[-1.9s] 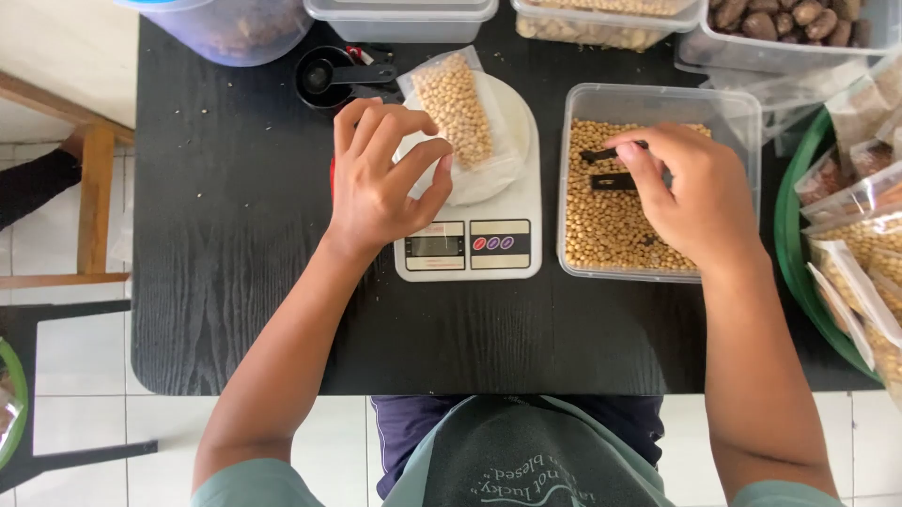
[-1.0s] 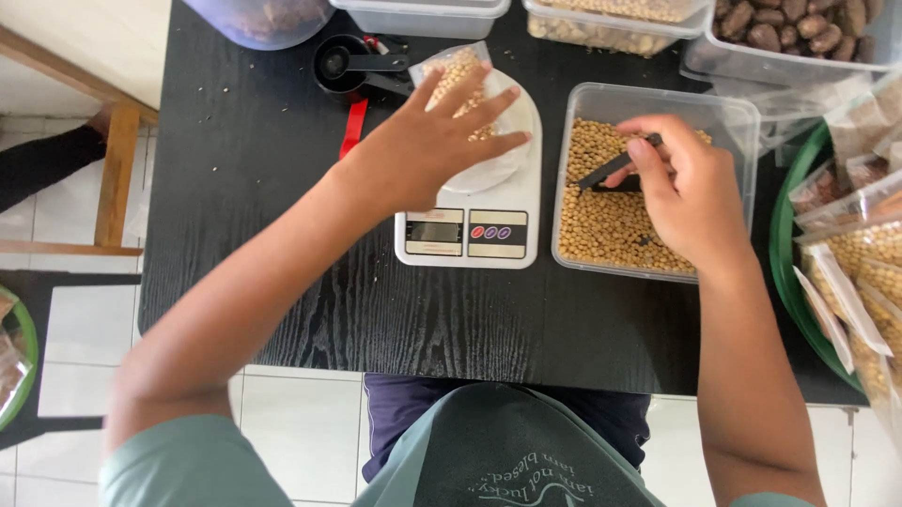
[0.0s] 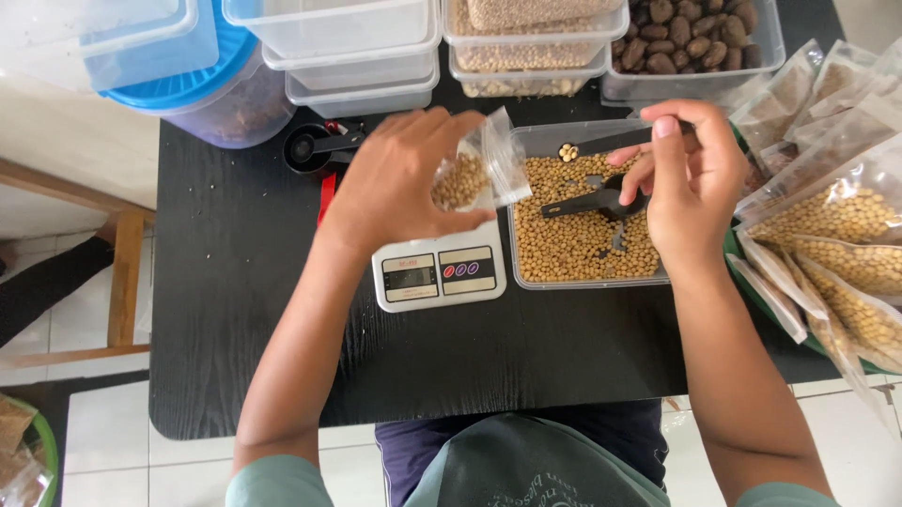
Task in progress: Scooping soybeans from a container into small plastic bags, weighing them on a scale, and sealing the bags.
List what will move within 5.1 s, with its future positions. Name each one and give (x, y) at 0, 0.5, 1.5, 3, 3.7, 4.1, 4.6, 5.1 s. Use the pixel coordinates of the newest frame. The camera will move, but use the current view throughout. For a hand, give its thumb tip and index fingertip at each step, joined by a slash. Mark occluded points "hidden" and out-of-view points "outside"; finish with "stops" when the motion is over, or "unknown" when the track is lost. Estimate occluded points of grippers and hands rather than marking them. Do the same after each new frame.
small clear zip bag of soybeans: (476, 169) (485, 192) (485, 200) (479, 198) (468, 195) (432, 196) (396, 162) (396, 162)
small black measuring spoon: (613, 142) (558, 179) (574, 172) (565, 178) (540, 178) (543, 172) (539, 176) (533, 192)
left hand: (492, 213)/(483, 123) (504, 236)/(497, 146) (487, 243)/(489, 157) (485, 242)/(481, 160) (471, 239)/(484, 155) (409, 216)/(471, 170) (402, 220)/(471, 179) (446, 215)/(478, 175)
right hand: (663, 119)/(642, 125) (596, 185)/(585, 189) (600, 156)/(583, 160) (588, 165)/(576, 168) (582, 174)/(565, 169) (577, 171)/(568, 172) (570, 173)/(560, 176) (555, 187)/(559, 187)

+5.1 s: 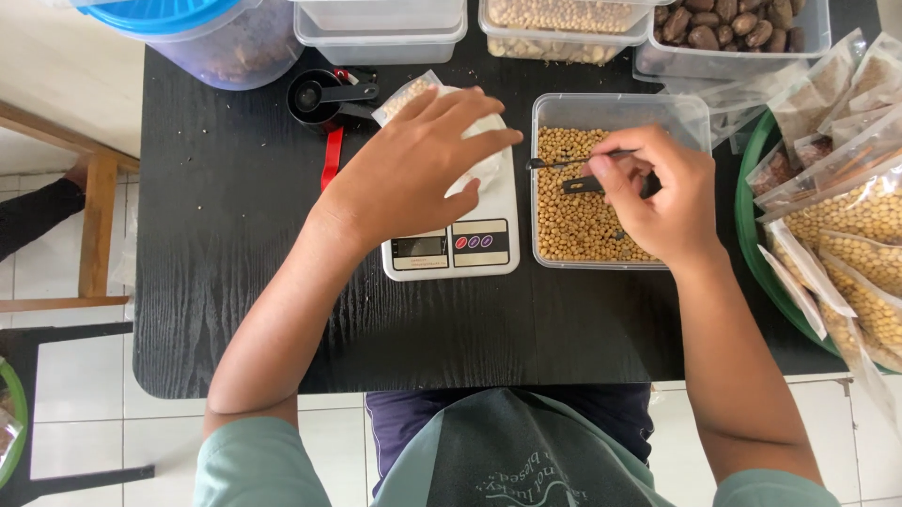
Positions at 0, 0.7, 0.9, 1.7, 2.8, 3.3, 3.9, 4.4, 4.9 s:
small clear zip bag of soybeans: (420, 110) (420, 110) (420, 110) (420, 110) (501, 181) (508, 187) (469, 161) (421, 126) (421, 126)
small black measuring spoon: (569, 161) (570, 177) (604, 160) (618, 172) (655, 162) (623, 186) (628, 156) (606, 161) (584, 190)
left hand: (473, 178)/(514, 136) (483, 186)/(524, 156) (518, 224)/(535, 205) (429, 205)/(500, 170) (511, 221)/(527, 129) (508, 231)/(537, 139) (445, 205)/(510, 151) (440, 222)/(503, 146) (518, 208)/(539, 166)
right hand: (595, 157)/(598, 156) (584, 176)/(590, 178) (611, 143)/(609, 145) (607, 149)/(595, 150) (662, 124)/(657, 142) (618, 199)/(609, 187) (643, 165)/(639, 153) (623, 161)/(619, 157) (585, 166)/(589, 173)

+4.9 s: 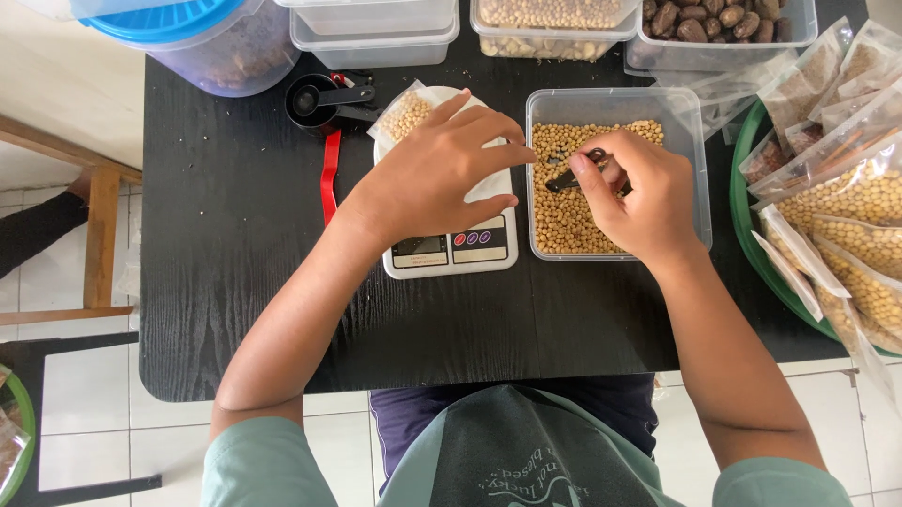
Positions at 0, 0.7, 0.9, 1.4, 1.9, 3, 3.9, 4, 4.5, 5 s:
small clear zip bag of soybeans: (414, 121) (414, 121) (460, 155) (470, 155) (431, 158) (505, 139) (487, 144) (486, 144) (479, 145) (494, 129)
left hand: (514, 200)/(532, 158) (441, 206)/(508, 140) (448, 186)/(492, 152) (468, 169)/(485, 87) (383, 136)/(390, 113) (494, 114)/(486, 116) (496, 112)/(483, 114) (495, 111)/(479, 119) (483, 107)/(472, 119) (507, 160)/(488, 118)
right hand: (577, 157)/(582, 164) (572, 150)/(583, 123) (570, 153)/(575, 135) (559, 151)/(555, 132) (459, 136)/(456, 107) (508, 104)/(508, 107) (520, 89)/(498, 111) (507, 100)/(485, 120) (525, 81)/(515, 113) (501, 154)/(506, 98)

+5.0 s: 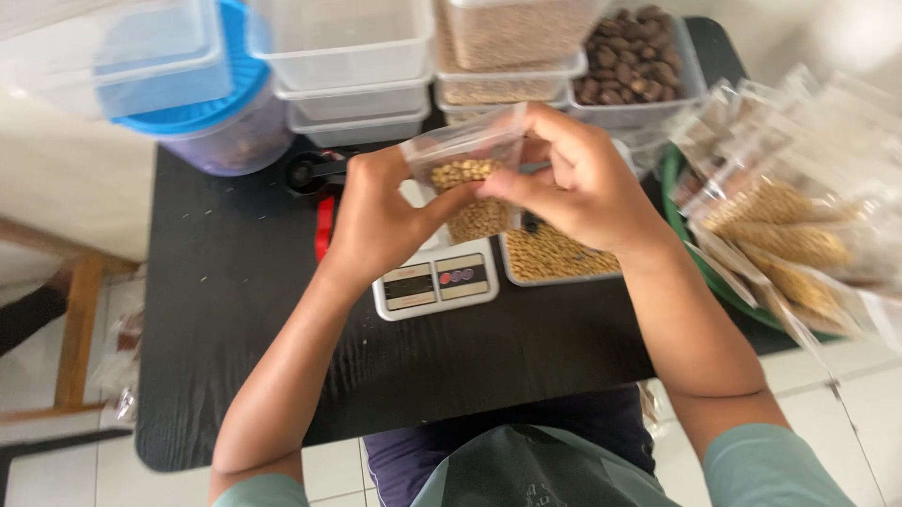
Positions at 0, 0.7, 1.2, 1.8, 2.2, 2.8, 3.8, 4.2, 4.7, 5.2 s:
small clear zip bag of soybeans: (468, 176) (740, 243) (773, 238) (735, 271) (750, 265) (755, 284) stops
empty clear zip bag: hidden hidden hidden hidden hidden hidden hidden hidden (743, 10) (683, 14)
left hand: (481, 192)/(464, 163) (757, 259)/(805, 212) (805, 229)/(815, 207) (751, 232)/(770, 219) (769, 233)/(776, 184) (687, 116)/(720, 66) (678, 119)/(675, 73) (681, 120)/(670, 75) (670, 129)/(681, 83) (648, 108)/(629, 6)
right hand: (476, 185)/(475, 146) (830, 266)/outside (879, 237)/(891, 218) (818, 248)/(825, 259) (834, 246)/(836, 229) (769, 35)/(795, 45) (694, 77)/(689, 86) (687, 77)/(696, 98) outside/(780, 7) (748, 8)/(739, 18)

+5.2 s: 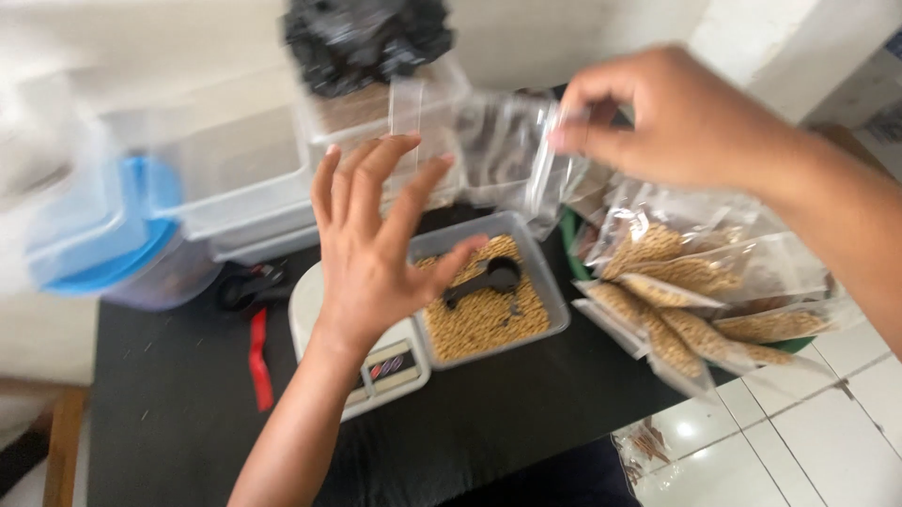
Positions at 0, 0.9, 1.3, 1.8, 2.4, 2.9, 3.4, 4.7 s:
empty clear zip bag: (505, 148) (326, 313) (324, 258) (350, 251) (366, 246) (360, 245) (353, 241) (344, 261)
left hand: (488, 232)/(446, 157) (377, 367)/(317, 245) (371, 298)/(296, 197) (387, 265)/(336, 204) (397, 277)/(371, 217) (384, 260)/(355, 219) (378, 250)/(362, 197) (382, 307)/(333, 196)
right hand: (551, 140)/(554, 143) (362, 322)/(360, 322) (348, 253)/(354, 265) (363, 258)/(352, 229) (380, 243)/(379, 210) (381, 238)/(369, 232) (394, 223)/(359, 238) (375, 250)/(344, 269)

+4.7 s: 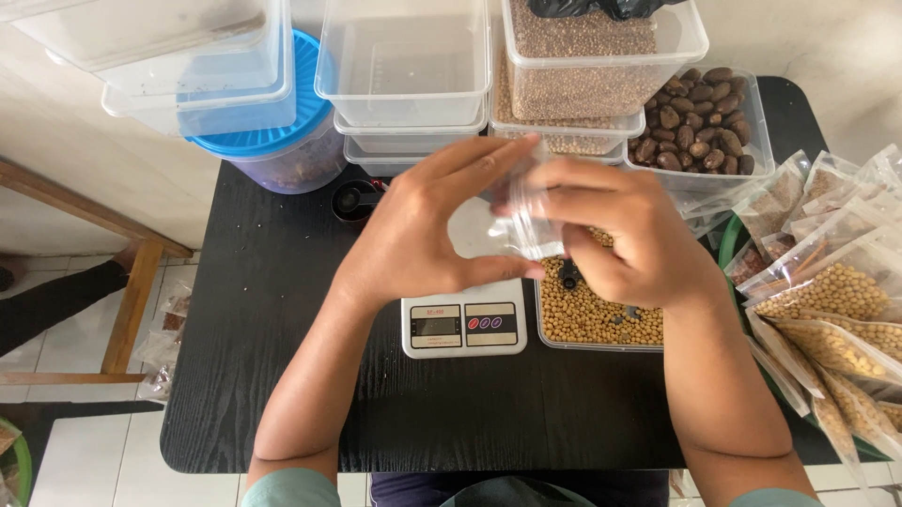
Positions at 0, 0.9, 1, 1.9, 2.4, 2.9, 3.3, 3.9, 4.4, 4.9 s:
small black measuring spoon: (568, 273) (568, 273) (568, 273) (575, 227) (547, 203) (522, 181) stops
large black measuring scoop: (604, 275) (604, 275) (604, 275) (604, 275) (604, 275) (613, 274) (650, 256) (640, 238) (675, 244) (649, 259)
empty clear zip bag: (513, 214) (533, 219) (530, 220) (524, 239) (500, 241) (547, 265) (551, 257) (563, 256) (570, 257) (571, 260)
shallow clear tub of soybeans: (613, 282) (613, 282) (613, 282) (613, 282) (613, 282) (613, 282) (613, 282) (617, 281) (630, 286) (632, 284)
left hand: (541, 277)/(531, 137) (561, 258)/(541, 168) (557, 253)/(542, 178) (550, 273)/(541, 189) (531, 279)/(517, 182) (568, 313)/(555, 233) (593, 280)/(553, 234) (586, 288)/(565, 221) (588, 299)/(574, 225) (588, 305)/(583, 224)
right hand: (546, 211)/(509, 223) (630, 156)/(588, 175) (628, 183)/(581, 185) (587, 246)/(586, 244) (574, 205)/(593, 179) (599, 282)/(595, 269) (635, 249)/(644, 243) (620, 256)/(609, 254) (652, 277)/(640, 260) (632, 298)/(622, 286)

